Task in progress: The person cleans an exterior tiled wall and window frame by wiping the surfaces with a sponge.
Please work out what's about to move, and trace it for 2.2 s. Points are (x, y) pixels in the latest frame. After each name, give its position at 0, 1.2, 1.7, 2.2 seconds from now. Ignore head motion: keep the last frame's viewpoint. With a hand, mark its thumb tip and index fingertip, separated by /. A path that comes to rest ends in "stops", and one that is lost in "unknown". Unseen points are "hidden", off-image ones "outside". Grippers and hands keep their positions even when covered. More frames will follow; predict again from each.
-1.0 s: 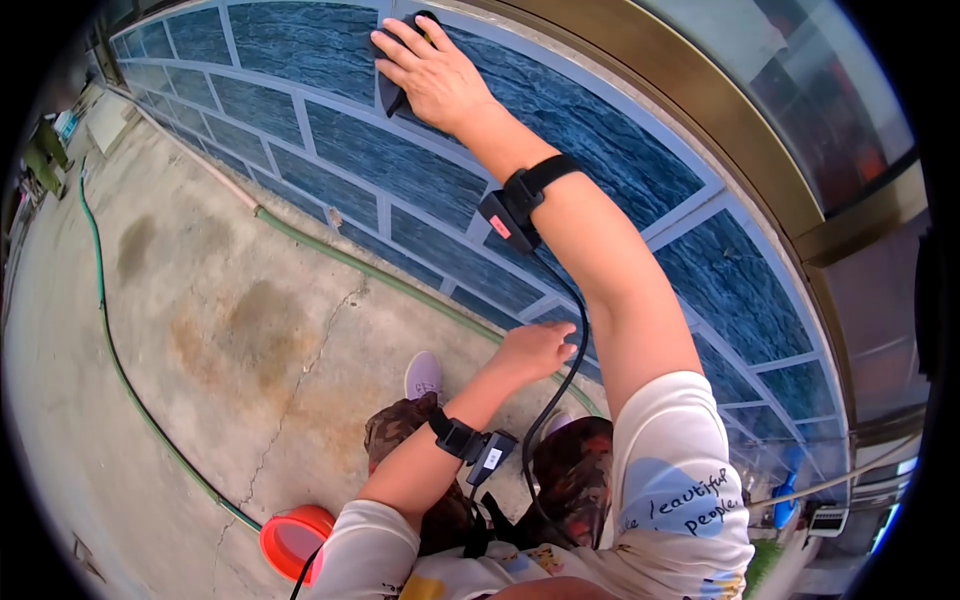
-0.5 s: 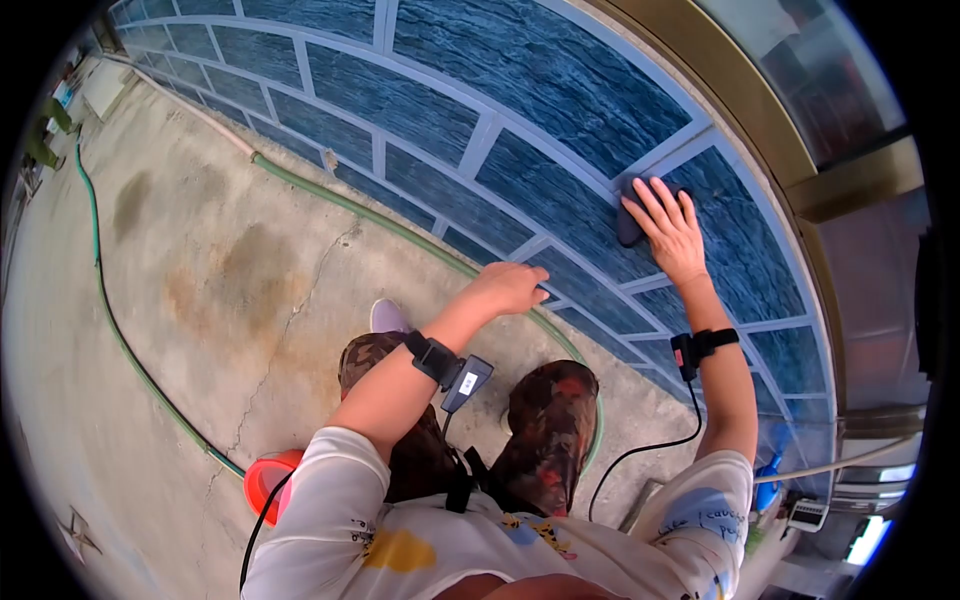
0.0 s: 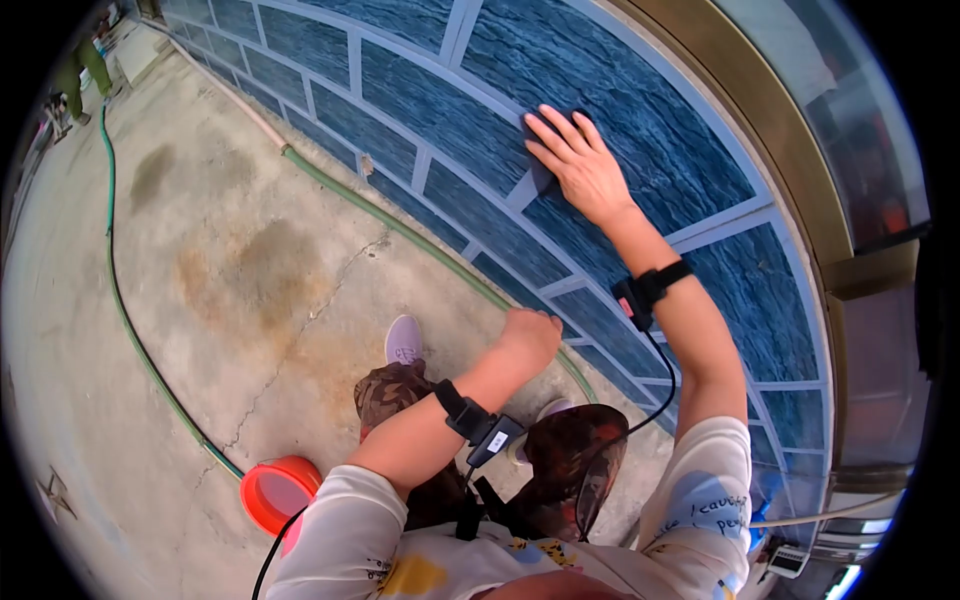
dark scouring sponge: (552, 150) (651, 291) (488, 204) (676, 365)
right hand: (559, 163)/(537, 141) (646, 300)/(633, 279) (493, 193)/(492, 188) (673, 375)/(667, 362)

